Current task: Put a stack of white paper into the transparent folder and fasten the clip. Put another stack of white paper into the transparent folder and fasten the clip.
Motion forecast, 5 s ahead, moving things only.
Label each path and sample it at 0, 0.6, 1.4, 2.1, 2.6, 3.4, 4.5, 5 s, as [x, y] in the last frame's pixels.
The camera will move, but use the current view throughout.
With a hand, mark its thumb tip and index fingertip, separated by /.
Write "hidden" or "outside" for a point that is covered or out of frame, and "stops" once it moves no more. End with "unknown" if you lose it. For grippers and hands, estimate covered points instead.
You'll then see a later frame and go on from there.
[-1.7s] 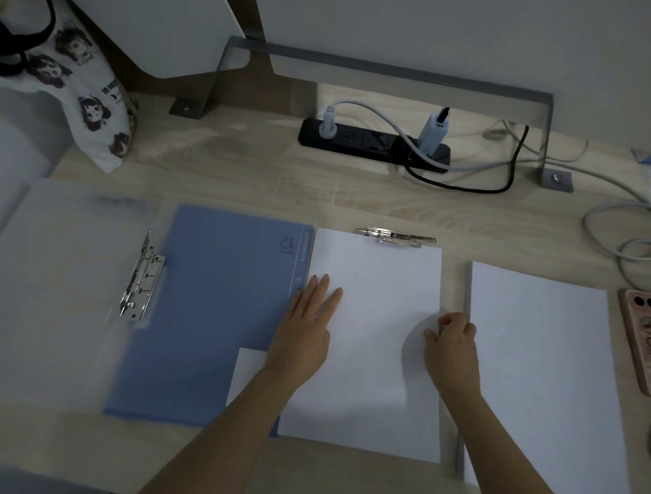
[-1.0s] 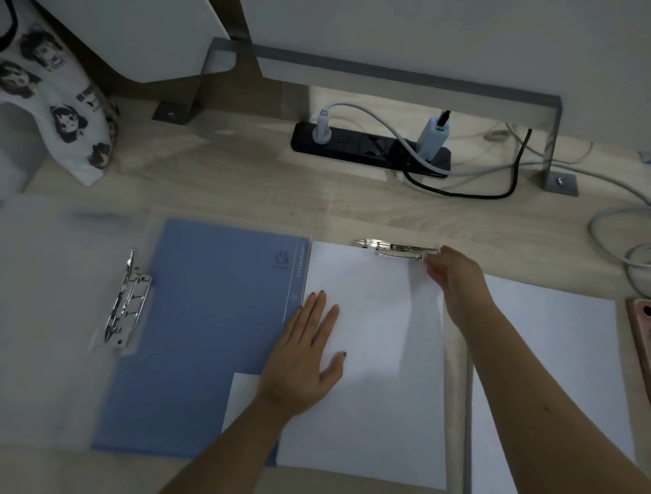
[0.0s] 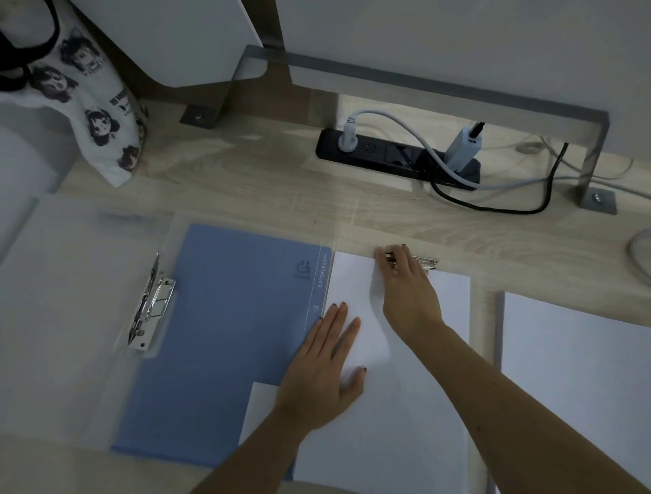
thick pile of white paper: [580, 402] [580, 402] [587, 436] [595, 438] [568, 421] stops
left hand: [364, 364]/[354, 316] [360, 360]/[353, 316] [522, 390]/[529, 391] [558, 403]/[562, 394] [562, 406]/[541, 370] [539, 392]/[541, 414] [579, 441]/[559, 390] [578, 435]/[553, 383]
right hand: [399, 281]/[384, 240] [470, 350]/[472, 313] [534, 409]/[546, 382] [573, 416]/[562, 383] [569, 415]/[546, 389] [567, 415]/[551, 387] [574, 411]/[552, 420] [569, 411]/[539, 397]

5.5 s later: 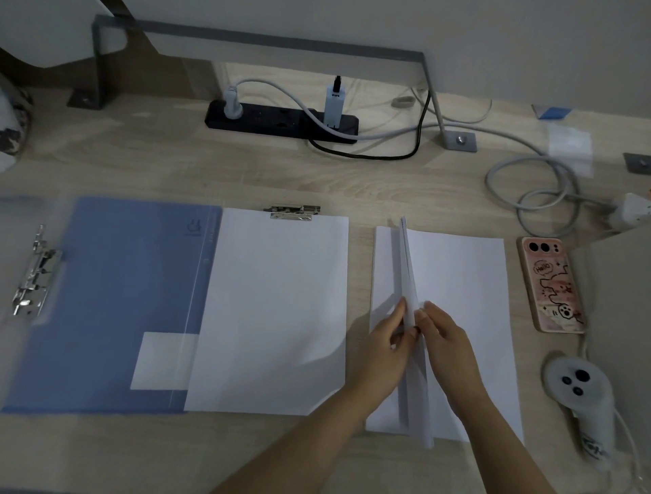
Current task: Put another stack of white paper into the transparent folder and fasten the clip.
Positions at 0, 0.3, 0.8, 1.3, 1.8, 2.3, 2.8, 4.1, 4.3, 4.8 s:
stack of white paper: [450, 331] [449, 331] [449, 333] [446, 333] [283, 290] [116, 308] [112, 292] [122, 299] [120, 300] [116, 299]
left hand: [417, 327]/[407, 293] [415, 326]/[406, 294] [399, 323]/[398, 300] [398, 313]/[388, 301] [225, 269]/[227, 246] outside [9, 258]/[36, 246] [0, 266]/[23, 294] [7, 272]/[22, 299] outside/[14, 291]
right hand: [416, 311]/[408, 306] [417, 312]/[405, 309] [420, 315]/[418, 302] [431, 310]/[418, 303] [336, 321]/[332, 297] [160, 322]/[152, 301] [148, 310]/[142, 294] [155, 322]/[158, 305] [155, 322]/[154, 306] [154, 320]/[152, 306]

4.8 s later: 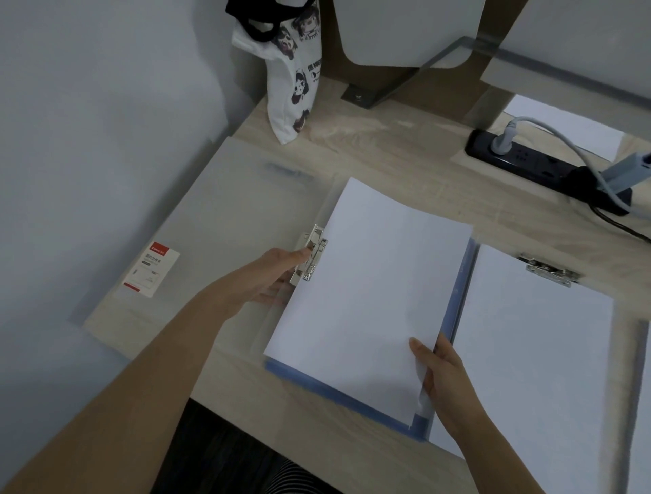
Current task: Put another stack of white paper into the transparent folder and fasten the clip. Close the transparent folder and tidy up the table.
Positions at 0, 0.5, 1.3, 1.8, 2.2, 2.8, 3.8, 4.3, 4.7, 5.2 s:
transparent clip folder: [447, 333] [447, 333] [504, 361] [562, 394] [523, 374] [489, 365] [352, 309] stops
transparent clip folder: [219, 240] [219, 240] [219, 240] [219, 240] [219, 240] [219, 240] [215, 246] [202, 216] [291, 121] [489, 350]
stack of white paper: [370, 299] [370, 301] [527, 331] [584, 407] [534, 380] [497, 368] [352, 309] stops
left hand: [311, 249]/[313, 266] [303, 271]/[305, 272] [457, 287]/[475, 300] [495, 368]/[464, 327] [467, 357]/[425, 320] [443, 312]/[421, 311] [206, 216]/[146, 199] [160, 143]/[125, 153] [214, 63]/[176, 86] [448, 285]/[440, 298]
right hand: [411, 337]/[411, 322] [412, 336]/[410, 323] [515, 313]/[465, 297] outside/[647, 392] [570, 395]/[583, 390] [552, 378]/[557, 379] [352, 290]/[353, 270] [352, 297]/[353, 282] [389, 251]/[382, 235] [577, 383]/[592, 368]

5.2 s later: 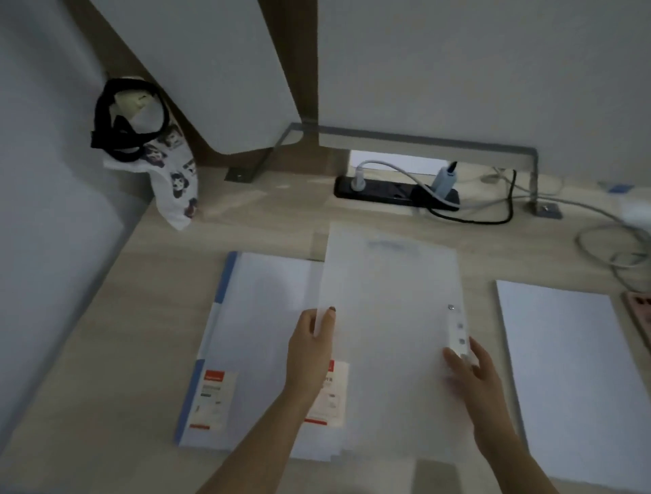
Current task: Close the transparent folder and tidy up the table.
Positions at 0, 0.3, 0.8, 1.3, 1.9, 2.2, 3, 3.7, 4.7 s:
transparent clip folder: [264, 351] [274, 349] [227, 341] [221, 339] stops
transparent clip folder: [392, 346] [420, 362] [412, 361] [410, 359] [361, 362] [342, 353] [335, 346] stops
blue folder: [207, 341] [214, 336] [167, 330] [160, 311] stops
stack of white paper: [264, 351] [272, 349] [224, 341] stops
left hand: [330, 306]/[332, 318] [354, 351]/[346, 317] [315, 347]/[282, 306] [382, 351]/[349, 319] [310, 310]/[320, 276] [201, 298]/[220, 304] [198, 343]/[204, 339] [217, 274]/[208, 295] [369, 303]/[358, 283]
right hand: [446, 347]/[459, 331] [483, 364]/[502, 346] [471, 374]/[484, 352] [493, 354]/[487, 351] [322, 334]/[318, 294] [343, 368]/[355, 312] [342, 376]/[360, 313] [345, 370]/[361, 314] [400, 292]/[393, 270]

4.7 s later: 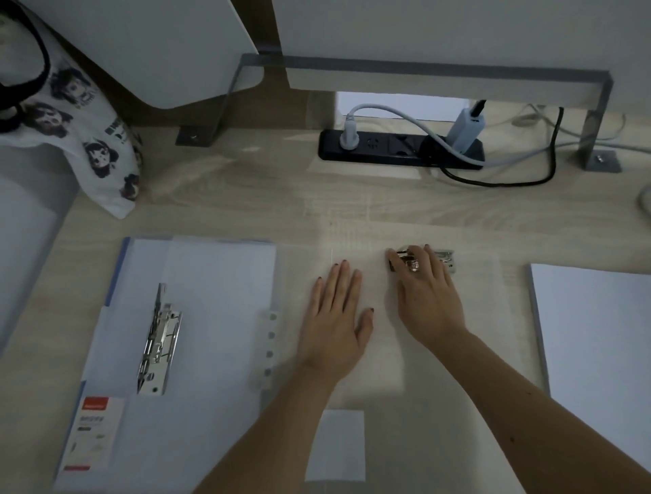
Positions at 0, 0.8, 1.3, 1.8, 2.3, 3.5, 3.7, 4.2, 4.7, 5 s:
thick pile of white paper: [600, 372] [600, 372] [600, 372] [619, 381] [641, 385] [645, 388] [632, 391] [637, 391] outside outside
left hand: [366, 304]/[351, 274] [362, 308]/[350, 275] [553, 373]/[539, 342] [568, 367]/[574, 367] [641, 389]/[612, 346] [628, 392]/[601, 351] [589, 381]/[573, 344] [591, 391]/[608, 368] outside/[569, 353] outside/[558, 361]
right hand: [405, 285]/[396, 256] [526, 297]/[513, 281] [602, 390]/[591, 359] [592, 380]/[584, 351] [640, 378]/[599, 363] [632, 377]/[596, 354] [625, 377]/[599, 354] [610, 378]/[589, 381] [613, 378]/[592, 359] [614, 377]/[591, 360]

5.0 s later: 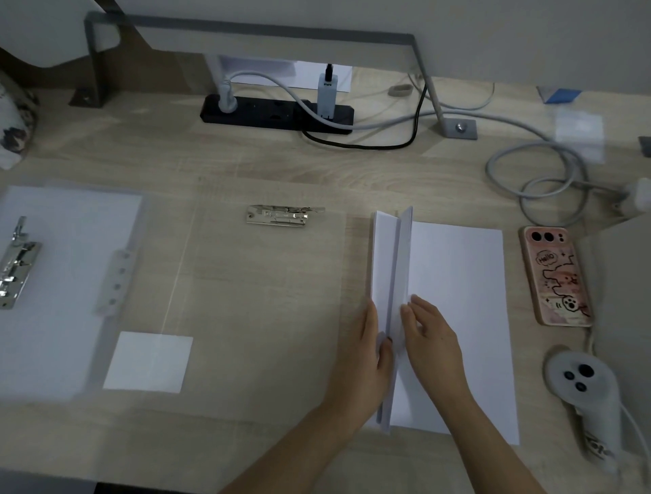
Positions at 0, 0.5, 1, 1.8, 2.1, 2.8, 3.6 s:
left hand: [399, 341]/[363, 296] [395, 331]/[368, 296] [400, 314]/[400, 288] [398, 312]/[397, 284] [396, 311]/[397, 284] [386, 310]/[381, 281] [383, 304]/[384, 289]
right hand: [406, 308]/[404, 299] [405, 309]/[405, 298] [411, 311]/[407, 274] [407, 303]/[398, 285] [405, 304]/[398, 284] [405, 303]/[395, 291] [441, 305]/[450, 282]

